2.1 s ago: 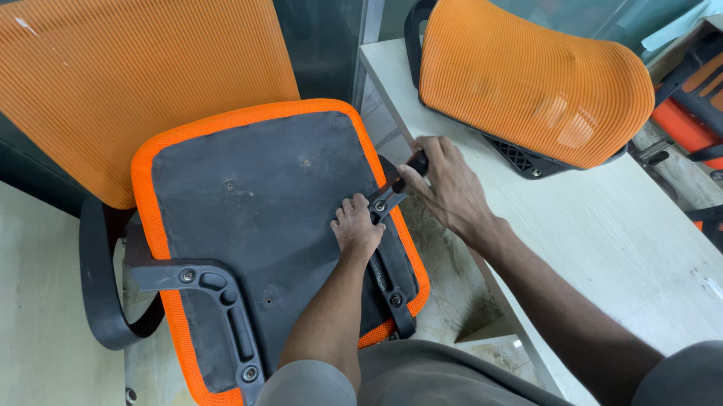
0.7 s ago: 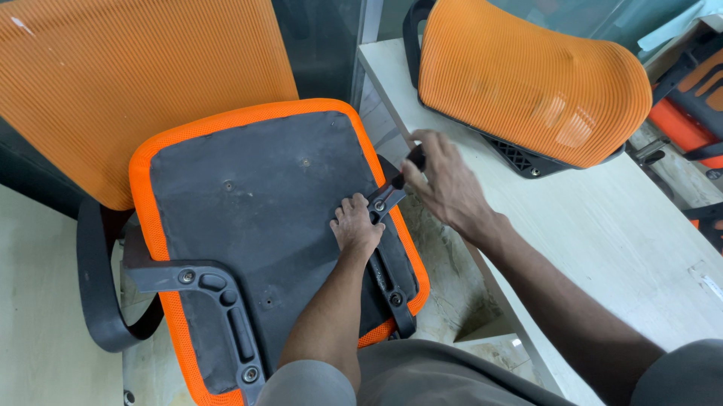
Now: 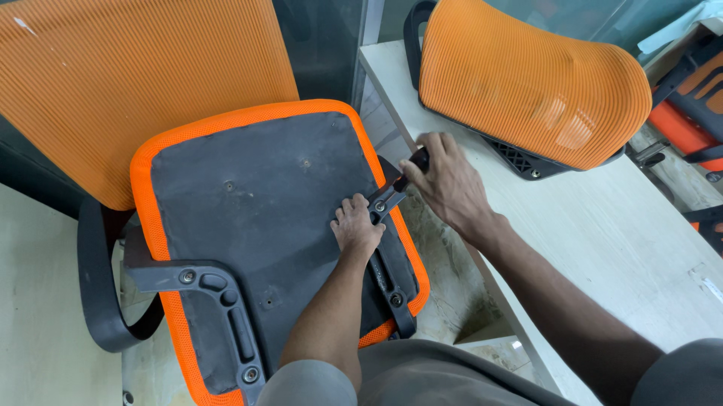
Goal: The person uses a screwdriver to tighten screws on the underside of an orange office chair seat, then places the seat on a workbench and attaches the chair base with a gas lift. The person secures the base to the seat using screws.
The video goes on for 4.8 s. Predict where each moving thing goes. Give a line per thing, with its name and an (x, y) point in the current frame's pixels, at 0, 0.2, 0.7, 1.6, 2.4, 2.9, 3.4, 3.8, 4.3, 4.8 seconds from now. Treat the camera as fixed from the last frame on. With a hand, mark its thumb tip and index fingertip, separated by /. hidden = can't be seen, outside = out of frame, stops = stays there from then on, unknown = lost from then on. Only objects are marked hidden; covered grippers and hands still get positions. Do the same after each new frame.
right hand: (399, 162)/(421, 148) (400, 178)/(413, 160) (395, 159)/(398, 136) (396, 157)/(398, 150) (397, 185)/(423, 182) (403, 163)/(412, 153) (399, 176)/(429, 174) (405, 163)/(423, 159) (396, 179)/(414, 166) (396, 167)/(422, 164)

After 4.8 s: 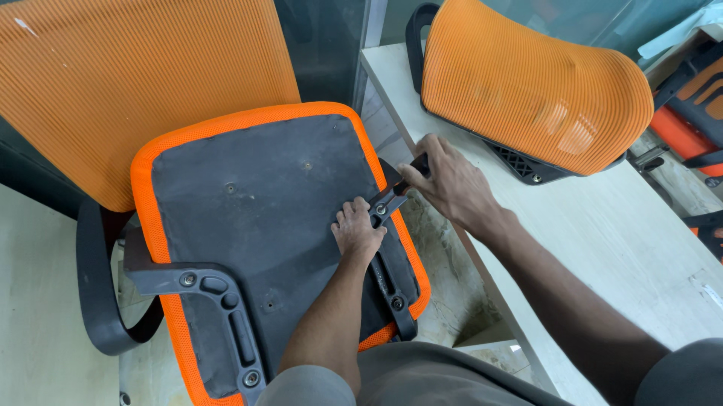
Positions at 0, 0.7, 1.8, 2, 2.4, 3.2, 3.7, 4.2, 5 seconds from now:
black-handled screwdriver: (410, 178) (409, 181) (413, 183) (411, 186) (405, 185) (410, 180) (409, 187) (418, 198) (426, 202)
right hand: (399, 169)/(424, 166) (404, 162)/(406, 159) (414, 171)/(436, 181) (413, 175)/(417, 171) (400, 181)/(413, 175) (404, 175)/(428, 176) (410, 197)/(416, 186) (423, 210)/(418, 175) (429, 211)/(437, 209)

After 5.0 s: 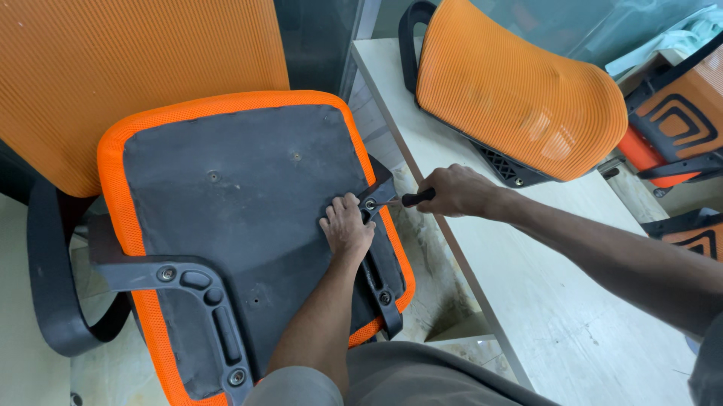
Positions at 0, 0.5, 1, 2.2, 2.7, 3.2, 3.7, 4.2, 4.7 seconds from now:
black-handled screwdriver: (416, 198) (403, 198) (414, 201) (405, 197) (413, 198) (401, 194) (406, 189) (402, 191) (418, 248)
right hand: (418, 208)/(426, 207) (420, 198)/(412, 192) (437, 206)/(432, 210) (416, 199)/(408, 201) (424, 208)/(413, 199) (409, 197)/(413, 198) (412, 194)/(408, 191) (408, 196)/(402, 190) (415, 264)/(426, 235)

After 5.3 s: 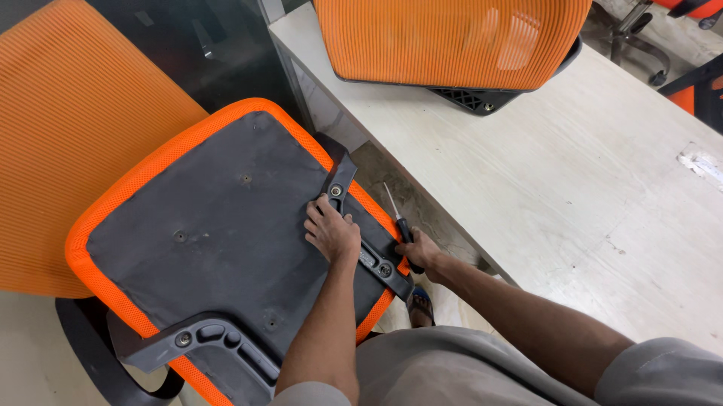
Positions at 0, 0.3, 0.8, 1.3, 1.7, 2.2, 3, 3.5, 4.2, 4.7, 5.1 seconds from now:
black-handled screwdriver: (403, 228) (404, 232) (404, 241) (408, 309) (401, 317) (430, 340) (427, 300) (415, 285) (401, 277) (405, 303) (410, 300)
orange-edged chair seat with armrests: (236, 255) (238, 251) (241, 248) (228, 264) (227, 271) (219, 267) (243, 263) (226, 271) (227, 257) (219, 260) (220, 269)
left hand: (348, 218)/(324, 198) (350, 221)/(323, 196) (386, 275)/(352, 244) (376, 329)/(355, 290) (374, 336)/(348, 301) (369, 336)/(339, 301) (315, 390)/(324, 332) (299, 370)/(302, 319) (362, 357)/(348, 349) (355, 283)/(346, 297) (356, 284)/(349, 285)
right hand: (395, 249)/(401, 239) (395, 250)/(399, 241) (395, 260)/(398, 257) (404, 332)/(401, 318) (404, 338)/(406, 326) (447, 363)/(434, 329) (410, 314)/(410, 309) (398, 310)/(398, 304) (388, 301)/(385, 296) (405, 334)/(401, 315) (426, 317)/(424, 290)

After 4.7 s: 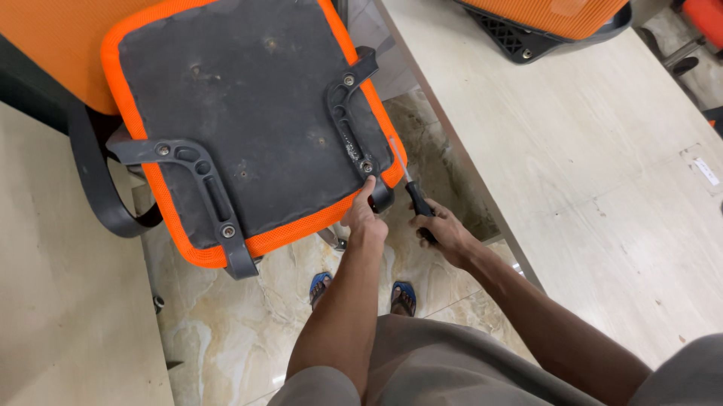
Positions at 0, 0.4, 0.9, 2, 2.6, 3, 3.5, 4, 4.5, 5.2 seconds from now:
black-handled screwdriver: (416, 196) (428, 173) (417, 140) (399, 141) (394, 144) (392, 155) (391, 133) (378, 133) (373, 145) (373, 148)
orange-edged chair seat with armrests: (251, 122) (251, 130) (248, 130) (251, 130) (253, 130) (251, 127) (259, 130) (261, 129) (245, 134) (234, 141)
left hand: (370, 177)/(357, 195) (372, 178)/(363, 183) (369, 180)/(362, 180) (371, 181)/(364, 180) (373, 180)/(366, 180) (373, 179)/(365, 178) (375, 181)/(367, 180) (376, 179)/(370, 180) (377, 175)/(370, 183) (373, 175)/(374, 192)
right hand: (409, 221)/(408, 208) (440, 189)/(442, 168) (424, 136)/(435, 116) (394, 134)/(410, 115) (387, 144)/(402, 130) (387, 163)/(402, 144) (387, 115)/(401, 107) (367, 115)/(380, 96) (356, 122)/(377, 103) (358, 122)/(365, 103)

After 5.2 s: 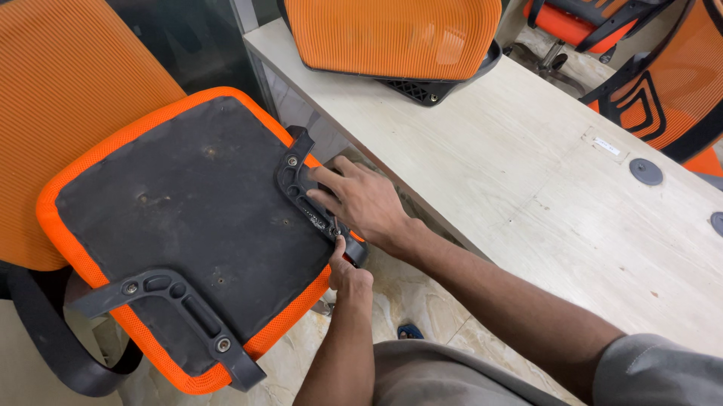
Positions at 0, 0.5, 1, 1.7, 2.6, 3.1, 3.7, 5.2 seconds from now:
black-handled screwdriver: (336, 217) (338, 213) (336, 197) (338, 192) (337, 197) (334, 198) (332, 198) (339, 192)
orange-edged chair seat with armrests: (199, 233) (203, 231) (205, 228) (215, 224) (229, 209) (227, 212) (225, 210) (222, 208)
right hand: (316, 197)/(319, 179) (317, 192)/(328, 175) (324, 178)/(316, 156) (322, 178)/(327, 158) (316, 184)/(327, 164) (320, 196)/(322, 172) (325, 189)/(303, 169) (332, 181)/(332, 151)

